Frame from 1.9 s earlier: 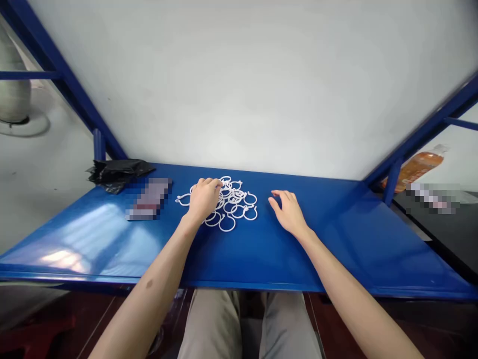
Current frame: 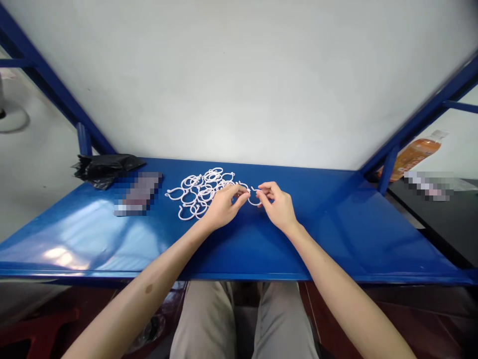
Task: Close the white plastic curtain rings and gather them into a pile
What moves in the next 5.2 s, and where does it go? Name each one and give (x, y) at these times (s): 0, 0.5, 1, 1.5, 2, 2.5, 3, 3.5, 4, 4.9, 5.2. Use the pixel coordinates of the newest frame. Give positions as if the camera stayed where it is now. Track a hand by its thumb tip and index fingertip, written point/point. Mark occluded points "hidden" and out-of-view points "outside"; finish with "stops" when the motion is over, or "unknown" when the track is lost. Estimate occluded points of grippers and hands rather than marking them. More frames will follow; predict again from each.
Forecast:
white plastic curtain ring: (254, 196) (249, 202) (249, 206) (284, 199) stops
white plastic curtain ring: hidden hidden hidden hidden (256, 206) (258, 200) (260, 205) (293, 189) (296, 193) stops
white plastic curtain ring: (243, 188) (243, 188) (243, 188) (243, 188) (243, 188) (243, 188) (243, 188) (242, 189) (257, 201) (258, 205) (259, 207)
left hand: (248, 193)/(248, 195) (243, 196)/(242, 204) (244, 199)/(243, 206) (241, 203)/(239, 209) (251, 216)/(251, 221) (251, 201)/(253, 202) (254, 210)/(258, 210) (250, 201)/(250, 192) (258, 208)/(258, 212) (251, 206)/(254, 203) (253, 209)/(258, 205)
right hand: (258, 192)/(257, 189) (250, 200)/(249, 204) (249, 199)/(246, 204) (293, 201)/(291, 197) (302, 228)/(297, 224) (261, 204)/(260, 204) (263, 211)/(259, 216) (296, 191)/(292, 193) (300, 192)/(297, 191) (262, 206)/(258, 204) (261, 208)/(257, 210)

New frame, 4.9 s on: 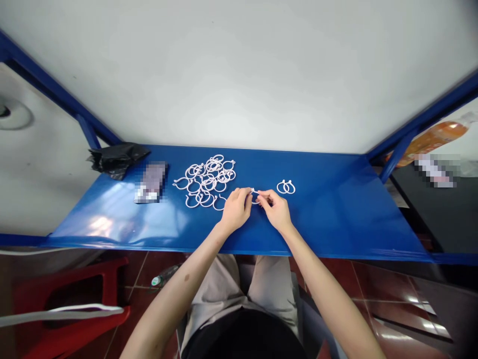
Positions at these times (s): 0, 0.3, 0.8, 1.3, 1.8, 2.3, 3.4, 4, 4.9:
white plastic curtain ring: (255, 197) (256, 199) (294, 181) stops
white plastic curtain ring: hidden hidden hidden hidden (254, 198) (258, 204) (280, 179) stops
white plastic curtain ring: hidden hidden hidden (235, 178) (235, 178) (235, 178) (245, 189) (257, 198) (285, 172)
left hand: (250, 196)/(253, 192) (251, 198)/(256, 195) (231, 183)/(231, 178) (226, 176)/(226, 177) (259, 207)/(257, 211) (254, 202)/(255, 203) (248, 195)/(253, 192) (253, 197)/(252, 197) (255, 198)/(255, 200)
right hand: (259, 196)/(256, 194) (259, 198)/(256, 199) (301, 179)/(299, 177) (300, 179)/(297, 180) (259, 200)/(256, 196) (262, 202)/(254, 199) (284, 181)/(281, 180) (262, 195)/(259, 192) (287, 171)/(285, 168)

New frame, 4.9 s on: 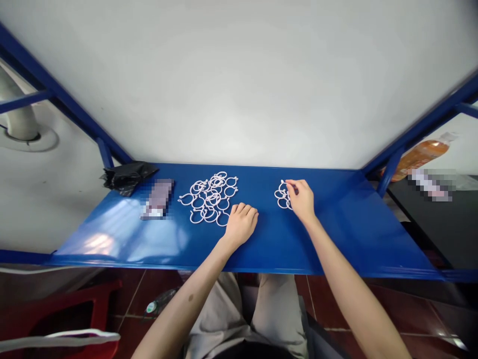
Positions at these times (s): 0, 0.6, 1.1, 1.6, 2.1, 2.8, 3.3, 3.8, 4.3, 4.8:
white plastic curtain ring: (230, 191) (230, 191) (230, 191) (230, 191) (230, 191) (231, 192) (259, 197) (261, 206) (260, 210) (286, 196)
left hand: (257, 214)/(257, 215) (256, 213)/(256, 215) (255, 214)/(256, 216) (255, 215)/(256, 217) (255, 215)/(256, 217) (238, 196)/(238, 191) (255, 200)/(260, 196) (260, 201)/(263, 199) (259, 204)/(264, 203) (241, 191)/(241, 184)
right hand: (287, 187)/(284, 183) (294, 186)/(290, 187) (262, 210)/(259, 211) (265, 208)/(261, 210) (265, 208)/(261, 209) (266, 208)/(261, 209) (266, 208)/(265, 197) (268, 208)/(265, 203) (265, 211)/(261, 211) (291, 196)/(289, 194)

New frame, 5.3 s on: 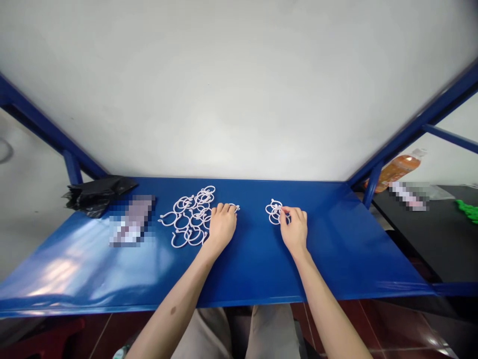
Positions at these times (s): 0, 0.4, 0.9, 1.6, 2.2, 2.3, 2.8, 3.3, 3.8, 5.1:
white plastic curtain ring: (234, 208) (255, 224) (255, 228) (268, 224) (269, 224) (269, 224) hidden hidden hidden hidden
white plastic curtain ring: hidden hidden hidden hidden hidden hidden (253, 229) (252, 234) (261, 215) (264, 213)
white plastic curtain ring: hidden hidden hidden hidden hidden hidden (219, 220) (219, 220) (221, 218) (244, 222)
left hand: (234, 213)/(236, 210) (252, 221)/(253, 220) (252, 224)/(254, 229) (252, 224)/(255, 224) (221, 218)/(218, 213) (224, 219)/(227, 214) (252, 223)/(255, 220) (250, 229)/(256, 230) (231, 215)/(228, 208) (243, 216)/(243, 212)
right hand: (283, 212)/(281, 210) (262, 223)/(259, 216) (260, 228)/(253, 228) (274, 219)/(269, 213) (272, 219)/(268, 214) (270, 220)/(267, 215) (259, 227)/(256, 223) (256, 234)/(250, 233) (265, 210)/(262, 207) (250, 225)/(250, 215)

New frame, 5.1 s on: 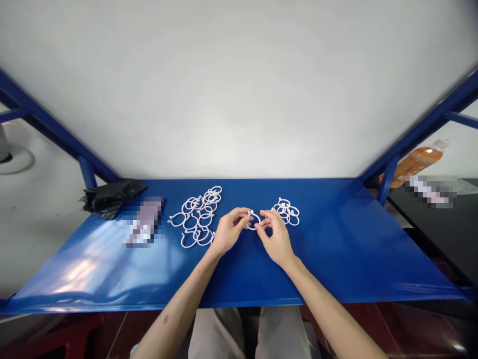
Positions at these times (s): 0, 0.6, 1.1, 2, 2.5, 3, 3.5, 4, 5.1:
white plastic curtain ring: (252, 221) (256, 227) (253, 226) (279, 223) hidden hidden hidden hidden hidden
white plastic curtain ring: hidden hidden hidden hidden (232, 206) (254, 218) (251, 225) (254, 228) (276, 226)
left hand: (251, 216)/(250, 212) (255, 221)/(259, 224) (251, 223)/(252, 209) (215, 212)/(217, 207) (233, 214)/(236, 208) (246, 218)/(245, 212) (247, 221)/(251, 221) (252, 220)/(254, 217) (225, 205)/(227, 198)
right hand: (258, 225)/(258, 214) (261, 227)/(257, 228) (259, 222)/(252, 217) (277, 199)/(276, 200) (253, 220)/(250, 213) (258, 219)/(257, 211) (257, 226)/(253, 225) (259, 218)/(258, 219) (275, 203)/(272, 202)

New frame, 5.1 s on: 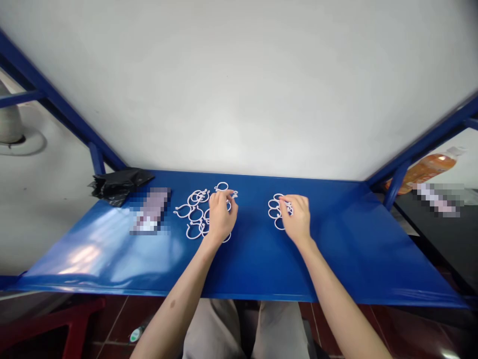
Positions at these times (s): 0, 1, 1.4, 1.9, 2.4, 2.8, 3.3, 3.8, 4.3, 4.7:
white plastic curtain ring: (231, 194) (256, 219) (251, 221) (289, 196) (289, 197) hidden hidden hidden hidden hidden
white plastic curtain ring: (222, 187) (222, 187) (222, 187) (222, 187) (222, 187) (226, 185) (236, 189) (267, 213) (262, 218) (263, 220)
left hand: (231, 199)/(234, 193) (256, 213)/(261, 214) (250, 213)/(258, 206) (247, 211)/(251, 205) (250, 213)/(254, 210) (234, 190)/(232, 187) (238, 192)/(240, 192) (262, 223)/(268, 221) (256, 216)/(260, 215) (257, 218)/(268, 215)
right hand: (281, 201)/(278, 200) (262, 219)/(258, 218) (260, 221)/(253, 216) (297, 195)/(296, 194) (296, 198)/(293, 198) (296, 198)/(293, 197) (304, 196)/(300, 194) (270, 212)/(270, 213) (265, 219)/(263, 220) (268, 219)/(267, 216)

